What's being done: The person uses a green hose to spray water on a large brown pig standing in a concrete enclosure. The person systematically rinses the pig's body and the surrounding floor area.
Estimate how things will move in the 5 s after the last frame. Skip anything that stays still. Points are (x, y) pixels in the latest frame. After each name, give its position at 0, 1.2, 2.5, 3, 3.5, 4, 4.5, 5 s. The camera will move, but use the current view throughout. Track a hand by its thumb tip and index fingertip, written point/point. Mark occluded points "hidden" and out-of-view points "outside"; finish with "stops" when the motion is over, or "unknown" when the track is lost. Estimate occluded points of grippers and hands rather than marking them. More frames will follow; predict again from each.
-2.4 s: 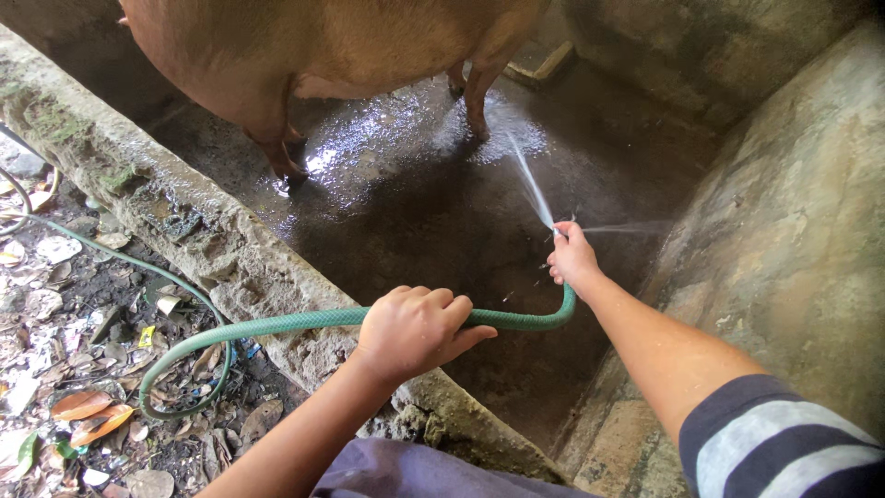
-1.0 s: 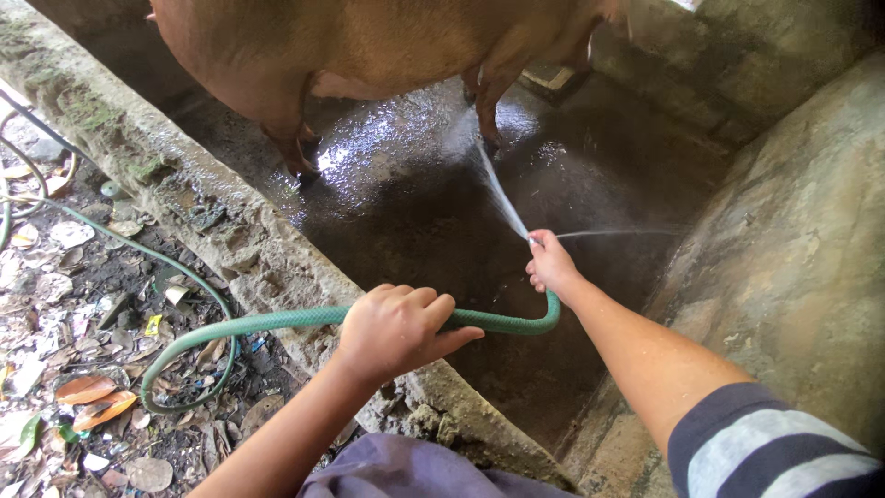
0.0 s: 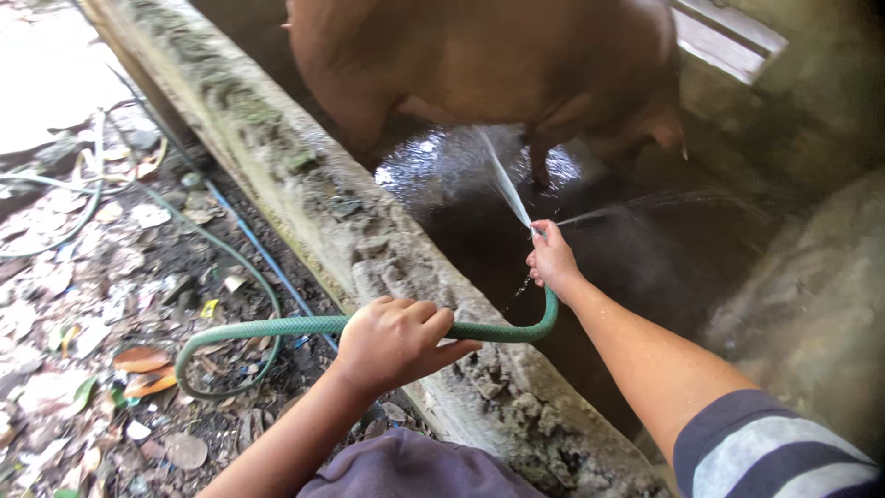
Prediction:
green garden hose: (315, 325) (405, 332) (453, 302) (459, 316) (444, 323) (470, 322) (474, 325) (481, 328)
left hand: (476, 346)/(430, 337) (567, 408)/(522, 380) (675, 343)/(630, 327) (685, 353)/(642, 332) (676, 361)/(628, 341) (687, 357)/(642, 340) (688, 357)/(644, 343) (693, 359)/(649, 346)
right hand: (535, 236)/(529, 230) (603, 333)/(599, 326) (595, 317)/(589, 315) (567, 323)/(557, 323) (571, 342)/(564, 343) (575, 300)/(565, 300) (572, 297)/(561, 296) (577, 287)/(565, 286)

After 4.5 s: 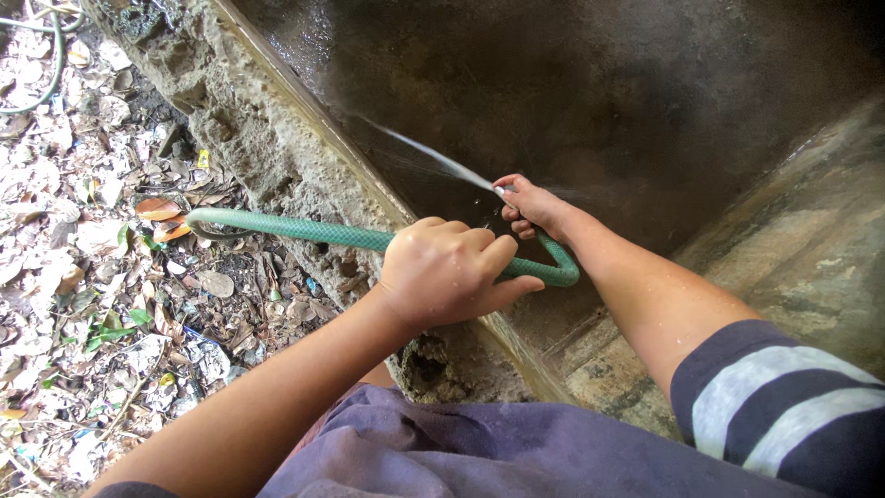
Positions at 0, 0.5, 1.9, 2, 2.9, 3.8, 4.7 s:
left hand: (534, 284)/(486, 268) (537, 287)/(487, 272) (539, 291)/(484, 279) (537, 291)/(483, 280) (531, 307)/(484, 281) stops
right hand: (504, 192)/(494, 190) (506, 180)/(496, 179) (516, 166)/(505, 162) (523, 162)/(513, 158) (560, 194)/(556, 187) (538, 195)/(531, 191) (545, 183)/(536, 176)

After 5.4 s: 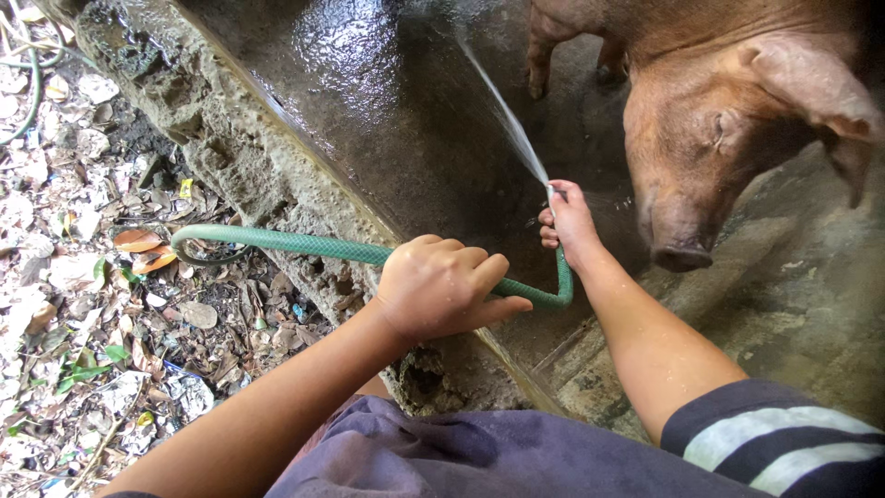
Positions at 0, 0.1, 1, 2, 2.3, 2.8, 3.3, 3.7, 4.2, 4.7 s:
green garden hose: (357, 250) (358, 251) (344, 250) (330, 222) (288, 231) (266, 235) (269, 243) (271, 246) stops
left hand: (523, 308)/(477, 287) (522, 310)/(476, 287) (514, 318)/(460, 294) (297, 243)/(239, 221) (244, 245)/(198, 221) (218, 246)/(186, 222) (220, 251)/(187, 230) stops
right hand: (554, 196)/(551, 187) (563, 198)/(560, 189) (519, 231)/(513, 226) (514, 242)/(503, 251) (493, 242)/(488, 255) (476, 244)/(469, 258) (470, 243)/(466, 259) (471, 248)/(463, 262) (466, 256)/(456, 272) (469, 256)/(457, 271)

